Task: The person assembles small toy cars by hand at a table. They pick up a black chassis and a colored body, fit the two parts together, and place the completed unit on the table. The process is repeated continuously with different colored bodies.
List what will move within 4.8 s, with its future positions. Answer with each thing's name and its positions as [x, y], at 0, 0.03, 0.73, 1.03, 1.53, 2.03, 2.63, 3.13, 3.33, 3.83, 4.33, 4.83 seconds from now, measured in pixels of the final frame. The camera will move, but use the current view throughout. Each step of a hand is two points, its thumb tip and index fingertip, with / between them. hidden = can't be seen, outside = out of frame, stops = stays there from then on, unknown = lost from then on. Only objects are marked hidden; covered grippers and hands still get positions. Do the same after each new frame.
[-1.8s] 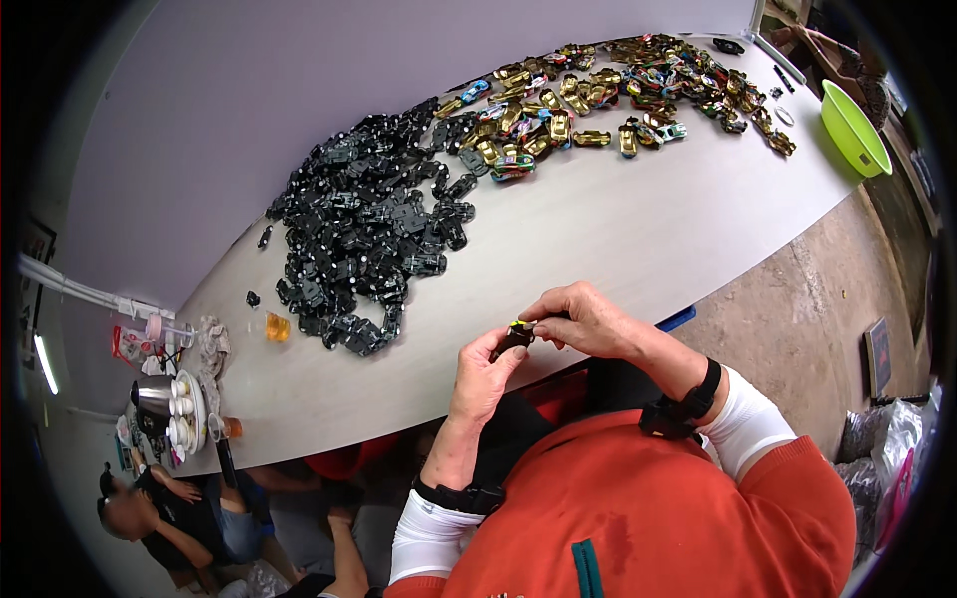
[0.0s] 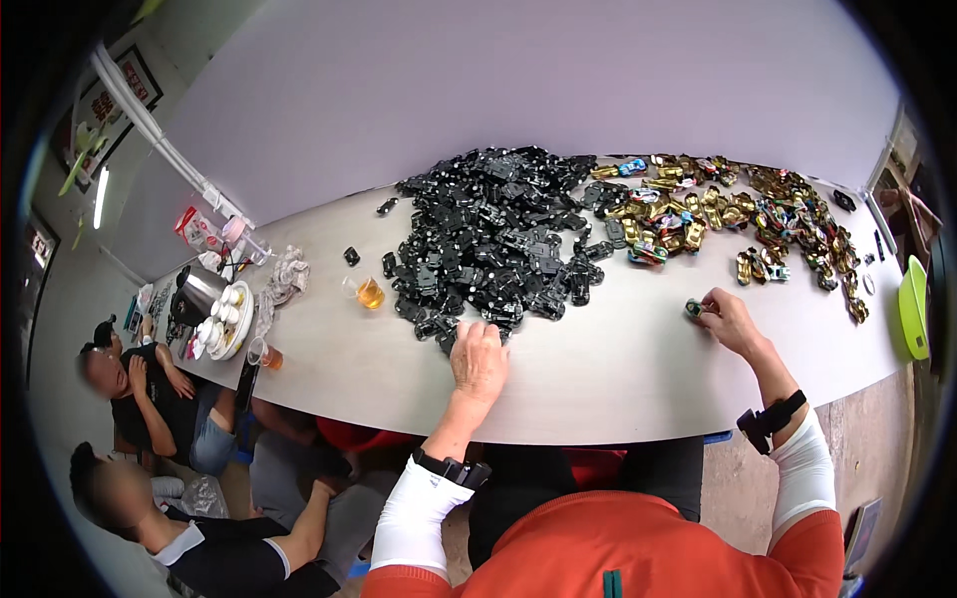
green and red car body: [697, 311] [695, 317] [697, 325] [697, 325] [685, 328] [668, 344] [633, 383] [629, 388] [620, 388] [618, 400] [618, 403] [606, 394]
black car chassis: hidden hidden [594, 400] [600, 413] [599, 403] [607, 395] [590, 382] [602, 387] [607, 386] [615, 408] [621, 414] [602, 402]
small metal pry tool: hidden hidden hidden hidden hidden [691, 350] [656, 384] [653, 394] [646, 399] [641, 392] [637, 384] [644, 406]
left hand: [506, 350]/[495, 335] [506, 349]/[495, 334] [595, 406]/[596, 390] [591, 413]/[605, 404] [588, 402]/[608, 388] [599, 393]/[610, 383] [585, 388]/[588, 363] [600, 397]/[601, 368] [609, 404]/[608, 372] [617, 420]/[621, 390] [612, 393]/[611, 389] [602, 393]/[600, 389]
right hand: [704, 313]/[708, 304] [699, 321]/[702, 311] [603, 383]/[602, 382] [606, 389]/[603, 394] [686, 337]/[688, 323] [688, 342]/[682, 333] [633, 391]/[634, 380] [625, 404]/[631, 385] [625, 404]/[631, 378] [623, 419]/[622, 381] [631, 388]/[628, 380] [625, 408]/[627, 410]

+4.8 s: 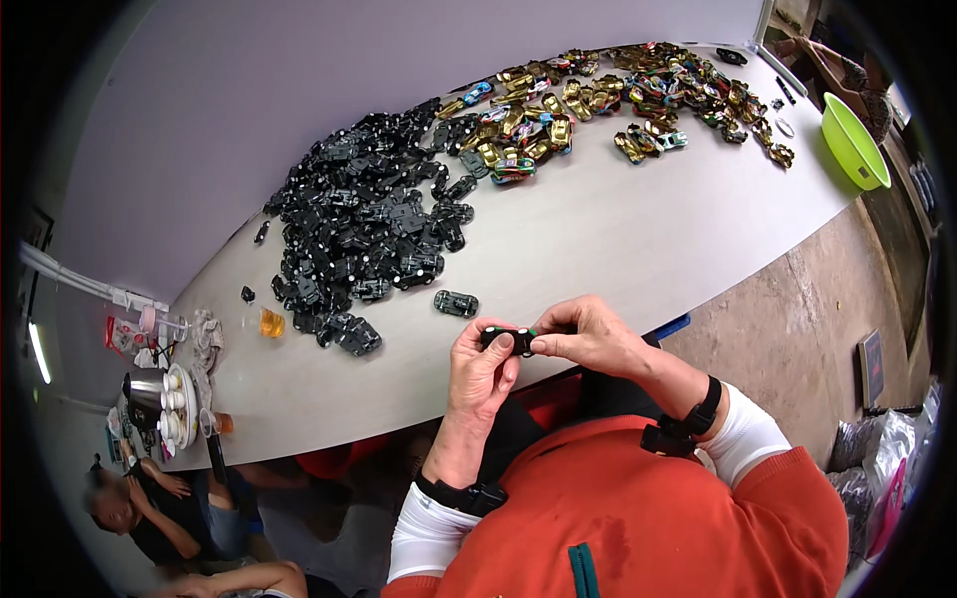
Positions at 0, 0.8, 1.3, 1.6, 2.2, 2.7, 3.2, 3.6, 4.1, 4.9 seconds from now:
green and red car body: [508, 333] [512, 342] [487, 321] [496, 320] [500, 320] [517, 337] [531, 417] hidden hidden hidden
black car chassis: [508, 342] [507, 351] [488, 326] [495, 323] [502, 325] [512, 346] [530, 420] hidden hidden hidden
black car chassis: [456, 303] [456, 303] [456, 303] [456, 303] [456, 303] [456, 303] [456, 303] [456, 303] [454, 305] [498, 327]
blue car body: [628, 148] [628, 148] [628, 148] [628, 148] [628, 148] [628, 148] [628, 148] [631, 150] [566, 249] [575, 249]
left hand: [505, 333]/[503, 330] [530, 346]/[522, 331] [488, 314]/[486, 317] [495, 314]/[492, 317] [509, 318]/[503, 314] [523, 352]/[526, 340] [538, 428]/[537, 425] [549, 423]/[540, 394] [457, 317]/[456, 291] [503, 336]/[490, 311]
right hand: [536, 341]/[541, 341] [524, 340]/[531, 333] [545, 326]/[530, 319] [532, 333]/[523, 331] [541, 333]/[534, 336] [539, 341]/[526, 340] [577, 296]/[567, 295] [638, 161]/[643, 157] [582, 237]/[580, 234] [524, 339]/[512, 308]

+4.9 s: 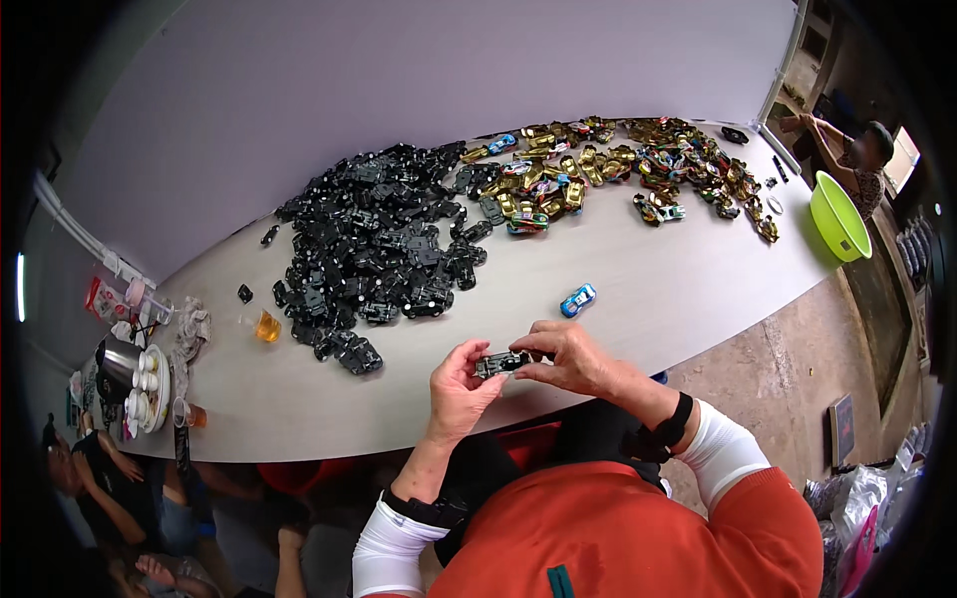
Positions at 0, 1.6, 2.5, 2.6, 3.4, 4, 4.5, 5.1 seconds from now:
black car chassis: [502, 363] [527, 424] [505, 382] [507, 383] [521, 392] [509, 378] [517, 384] [496, 356]
blue car body: [577, 300] [548, 404] [535, 369] [535, 369] [520, 385] [506, 371] [514, 378] [496, 351]
small metal pry tool: hidden hidden [560, 376] [560, 376] [564, 362] [567, 351] [549, 361] [546, 348]
left hand: [502, 373]/[492, 349] [515, 410]/[534, 403] [504, 394]/[495, 361] [506, 395]/[497, 362] [527, 401]/[523, 368] [502, 387]/[495, 362] [515, 390]/[510, 368] [499, 367]/[490, 349]
right hand: [521, 378]/[513, 348] [568, 414]/[536, 407] [540, 389]/[532, 367] [538, 389]/[531, 367] [544, 403]/[519, 368] [541, 367]/[543, 363] [532, 372]/[532, 380] [524, 359]/[521, 341]

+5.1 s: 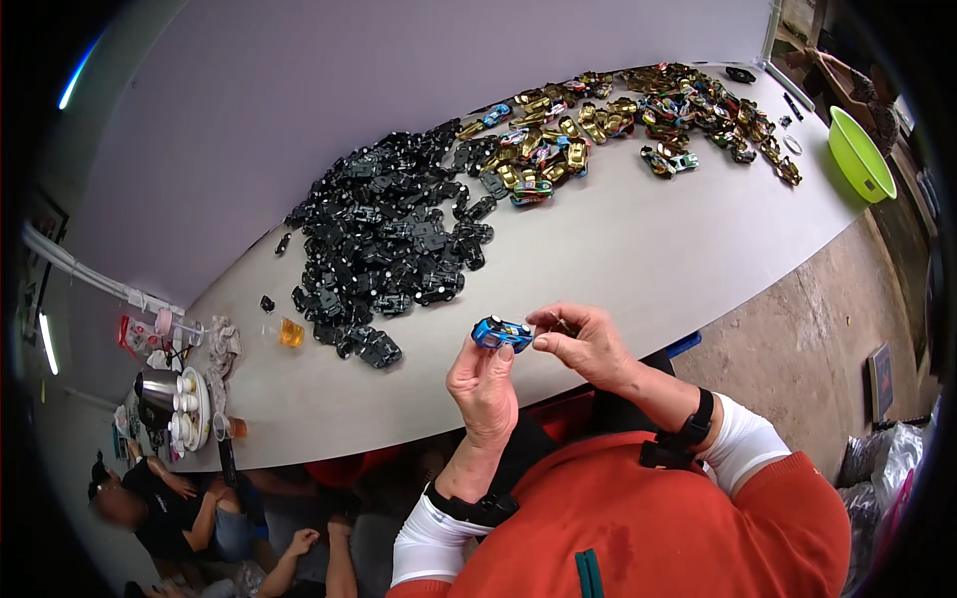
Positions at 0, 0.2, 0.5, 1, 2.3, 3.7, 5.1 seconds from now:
black car chassis: [501, 339] [510, 354] [526, 365] [525, 353] [535, 367] [532, 368] hidden
blue car body: [502, 333] [514, 348] [528, 358] [522, 349] [535, 363] [532, 365] hidden
small metal pry tool: [559, 323] [560, 326] [560, 330] [561, 338] [566, 353] [562, 356] hidden
left hand: [511, 348]/[500, 330] [518, 354]/[507, 338] [537, 368]/[528, 354] [516, 356]/[525, 344] [543, 373]/[549, 358] [514, 375]/[523, 367] [451, 330]/[459, 317]
right hand: [537, 337]/[533, 318] [545, 354]/[536, 329] [543, 359]/[535, 343] [546, 352]/[548, 360] [554, 355]/[548, 355] [557, 369]/[562, 371] [536, 236]/[533, 225]

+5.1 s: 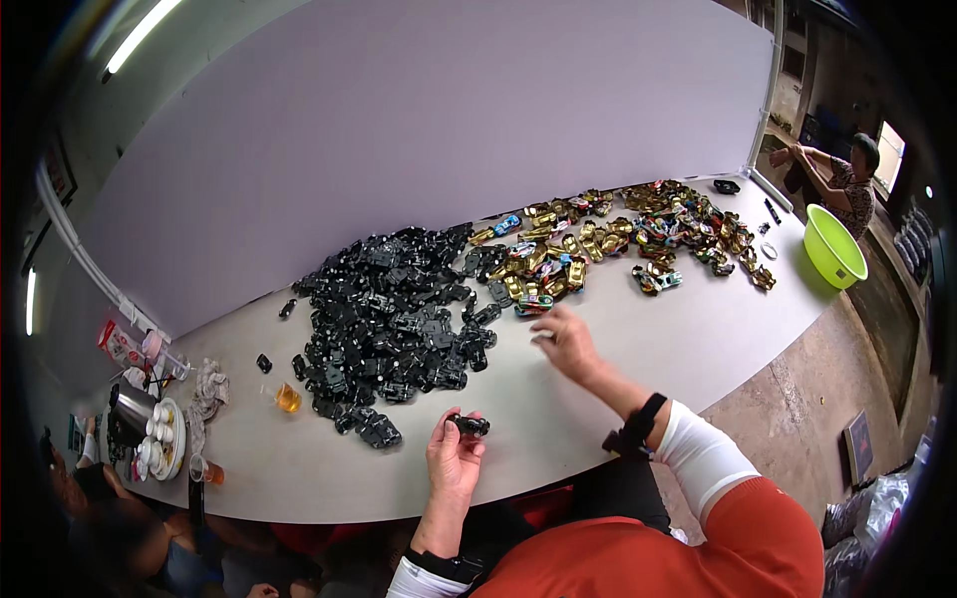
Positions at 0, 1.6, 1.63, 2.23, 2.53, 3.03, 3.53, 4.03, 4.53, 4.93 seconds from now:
black car chassis: [468, 426] [511, 417] [511, 415] [498, 398] [505, 404] [493, 420] [484, 430] [504, 430] [520, 444] [508, 443]
white and green car body: hidden [517, 401] [517, 400] [505, 390] [510, 396] [513, 409] [522, 413] [513, 425] [519, 438] [510, 436]
green car body with gold underside: [534, 305] [526, 405] [526, 404] [571, 341] [580, 327] stops
small metal pry tool: hidden hidden hidden hidden hidden hidden [547, 413] [540, 427] [542, 431] [544, 434]
left hand: [450, 423]/[456, 412] [502, 401]/[513, 407] [509, 403]/[513, 404] [492, 392]/[491, 392] [501, 400]/[501, 399] [500, 428]/[495, 404] [486, 439]/[480, 411] [511, 447]/[504, 420] [527, 451]/[525, 424] [507, 432]/[498, 430]
right hand: [533, 345]/[531, 335] [529, 405]/[524, 409] [529, 402]/[524, 406] [566, 352]/[575, 337] [520, 392]/[532, 379] [512, 407]/[508, 413] [521, 427]/[520, 405] [521, 439]/[513, 413] [535, 446]/[511, 421] [526, 455]/[521, 430]

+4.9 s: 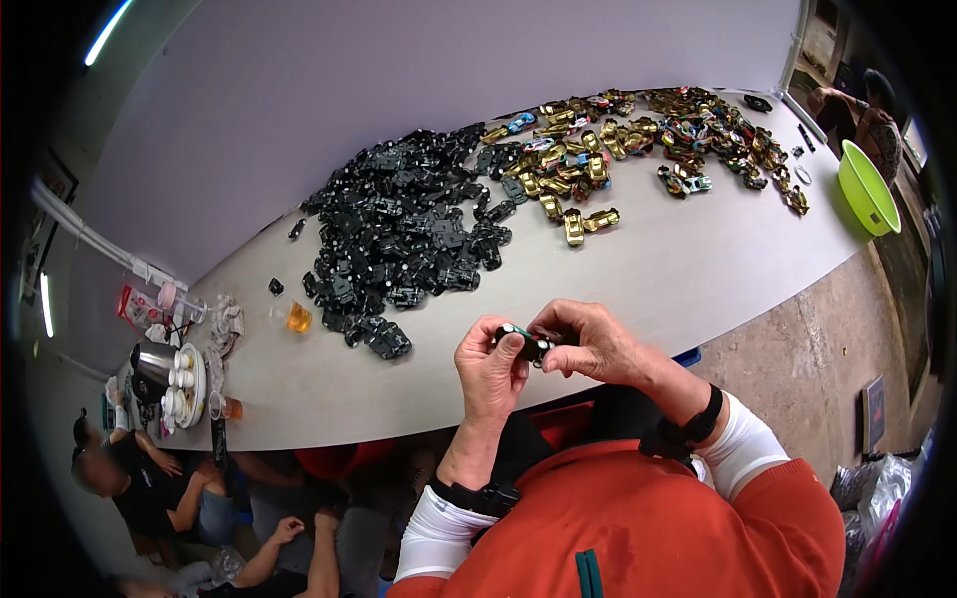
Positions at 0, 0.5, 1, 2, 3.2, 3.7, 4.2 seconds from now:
white and green car body: [523, 338] [527, 340] [514, 338] [506, 348] stops
small metal pry tool: [561, 336] [563, 331] [554, 335] [545, 347] [549, 350] [556, 353] [549, 357]
left hand: [521, 333]/[511, 332] [513, 351]/[522, 344] [497, 340]/[499, 342] [495, 339]/[501, 349] [505, 351]/[514, 348] [520, 358]/[518, 353] [509, 352]/[510, 349]
right hand: [540, 359]/[536, 331] [544, 350]/[542, 339] [541, 354]/[534, 339] [533, 358]/[532, 358] [537, 355]/[538, 358] [540, 359]/[546, 366] [548, 358]/[531, 359]

